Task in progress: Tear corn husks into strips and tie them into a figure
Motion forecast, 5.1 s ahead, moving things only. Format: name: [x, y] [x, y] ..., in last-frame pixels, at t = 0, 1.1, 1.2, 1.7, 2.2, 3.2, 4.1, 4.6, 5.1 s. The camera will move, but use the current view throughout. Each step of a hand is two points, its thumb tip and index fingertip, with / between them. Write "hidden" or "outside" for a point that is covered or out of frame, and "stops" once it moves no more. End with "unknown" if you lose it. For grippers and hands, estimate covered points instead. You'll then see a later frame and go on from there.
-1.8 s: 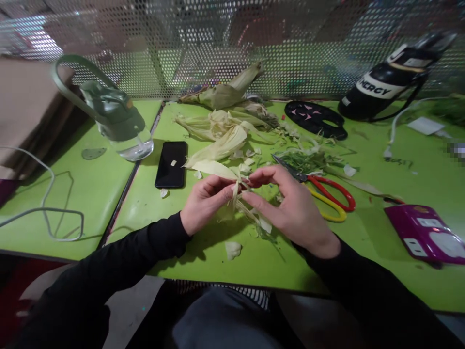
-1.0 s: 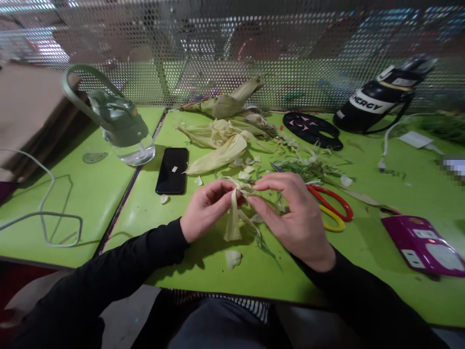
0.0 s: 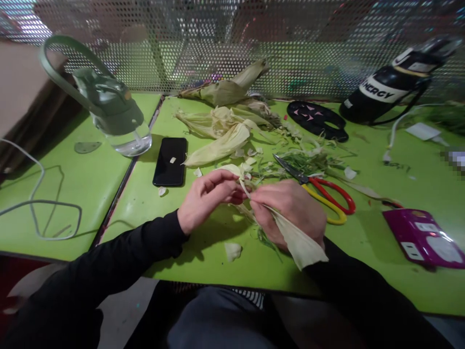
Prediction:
knotted corn husk strips: [246, 191] [247, 189] [245, 186] [231, 179] [244, 196] [245, 193] stops
left hand: [245, 180]/[239, 184] [255, 201]/[245, 193] [254, 200]/[244, 189] [231, 179]/[226, 176] [237, 215]/[236, 214] [263, 211]/[247, 210] [252, 198]/[243, 198] [250, 195]/[244, 193] [249, 194]/[241, 190]
right hand: [248, 202]/[242, 203] [253, 177]/[254, 195] [250, 179]/[256, 203] [240, 198]/[241, 197] [231, 203]/[243, 191] [259, 177]/[258, 183] [252, 180]/[253, 181] [235, 200]/[239, 184] [246, 191]/[246, 191]

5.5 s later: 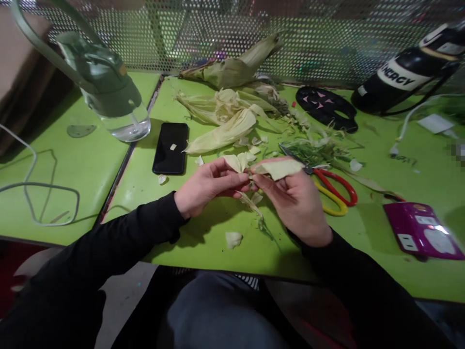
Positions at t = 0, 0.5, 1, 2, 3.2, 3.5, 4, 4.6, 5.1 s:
knotted corn husk strips: [249, 173] [250, 177] [249, 184] [253, 182] [257, 189] [252, 196] [250, 185] [248, 186] [252, 183]
left hand: [252, 177]/[245, 173] [258, 192]/[248, 188] [247, 186]/[238, 188] [259, 191]/[252, 201] [256, 198]/[255, 204] [254, 191]/[253, 201] [252, 193]/[254, 198] stops
right hand: [252, 174]/[258, 172] [253, 178]/[254, 176] [250, 190]/[253, 181] [251, 175]/[252, 179] [272, 182]/[257, 185] [255, 188]/[247, 195] [257, 182]/[252, 184] [257, 193]/[245, 186] [262, 187]/[255, 189]

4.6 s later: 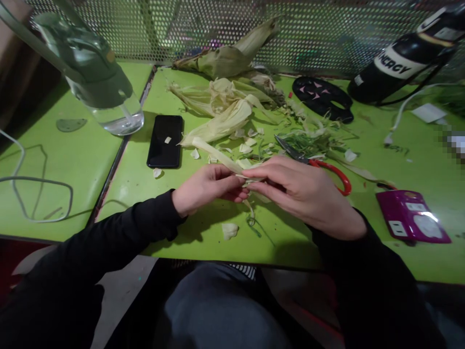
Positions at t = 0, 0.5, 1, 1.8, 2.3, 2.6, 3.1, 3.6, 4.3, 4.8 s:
knotted corn husk strips: [243, 176] [247, 174] [248, 172] [249, 176] [249, 173] [246, 171] [248, 169] [248, 173] [249, 174] [249, 160]
left hand: [248, 181]/[250, 188] [250, 183]/[250, 186] [251, 180]/[249, 183] [253, 186]/[242, 175] [249, 180]/[243, 171] [246, 175]/[239, 167] [250, 179]/[241, 168] [248, 176]/[240, 170] [248, 180]/[241, 173] [248, 168]/[236, 166]
right hand: [252, 183]/[241, 177] [257, 177]/[251, 179] [255, 177]/[252, 181] [256, 179]/[254, 185] [251, 171]/[252, 175] [249, 173]/[244, 172] [253, 169]/[260, 168] [251, 176]/[251, 179] [249, 176]/[256, 175] [250, 167]/[250, 168]

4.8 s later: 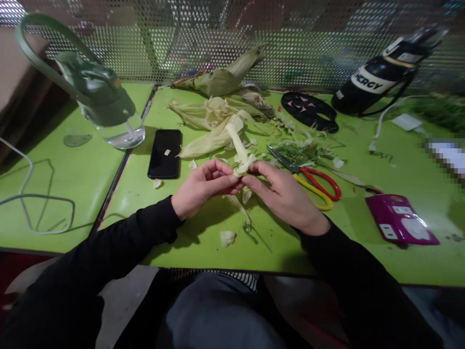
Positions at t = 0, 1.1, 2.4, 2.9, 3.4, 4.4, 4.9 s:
knotted corn husk strips: [241, 170] [239, 170] [235, 185] [235, 176] [236, 173] [246, 167] [235, 175]
left hand: [241, 177]/[230, 175] [241, 172]/[239, 154] [257, 198]/[238, 216] [237, 167]/[244, 168] [230, 173]/[246, 160] [231, 180]/[249, 162] [245, 178]/[240, 175]
right hand: [242, 176]/[243, 177] [257, 171]/[243, 169] [227, 172]/[228, 179] [237, 179]/[247, 187] [230, 189]/[232, 175] [250, 170]/[248, 172] [240, 177]/[236, 179]

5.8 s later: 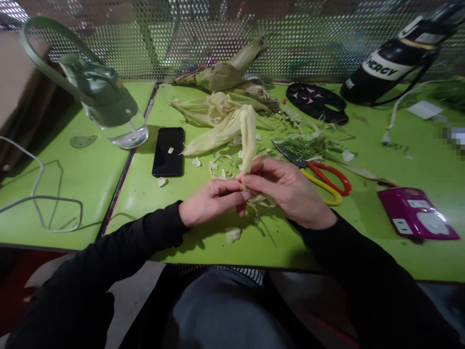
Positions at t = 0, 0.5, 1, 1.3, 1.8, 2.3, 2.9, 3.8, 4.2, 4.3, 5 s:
knotted corn husk strips: [246, 178] [230, 162] [233, 168] [234, 169] [239, 173] [245, 183] [237, 171] [246, 184] [248, 187] [245, 184] [245, 199]
left hand: [261, 194]/[244, 213] [235, 166]/[241, 150] [242, 171]/[250, 158] [240, 171]/[250, 158] [245, 179]/[253, 180] [250, 192]/[254, 199] [237, 165]/[238, 191] [251, 182]/[258, 203] [253, 184]/[263, 202] [249, 175]/[261, 194] [257, 211]/[258, 216]
right hand: [238, 175]/[242, 183] [225, 184]/[231, 192] [228, 192]/[236, 207] [228, 193]/[232, 205] [247, 170]/[243, 169] [250, 172]/[246, 173] [241, 174]/[239, 176] [244, 166]/[242, 179] [247, 166]/[242, 178] [247, 167]/[245, 172] [240, 179]/[237, 171]

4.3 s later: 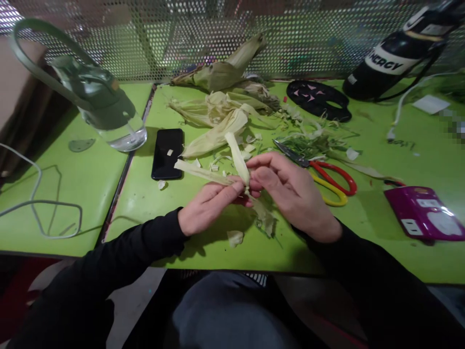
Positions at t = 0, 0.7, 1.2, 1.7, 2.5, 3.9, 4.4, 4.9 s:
knotted corn husk strips: [246, 187] [246, 203] [242, 205] [235, 177] [236, 179] [247, 183] [234, 176] [240, 179]
left hand: [251, 178]/[263, 197] [260, 215]/[260, 220] [266, 208]/[268, 231] [238, 175]/[254, 170] [245, 191]/[242, 177] [257, 186]/[247, 194] [234, 169]/[227, 171] [244, 173]/[237, 176]
right hand: [249, 170]/[247, 174] [241, 182]/[237, 173] [231, 189]/[235, 196] [245, 168]/[250, 174] [243, 185]/[242, 192] [240, 172]/[243, 179] [241, 176]/[244, 177] [252, 168]/[246, 166]

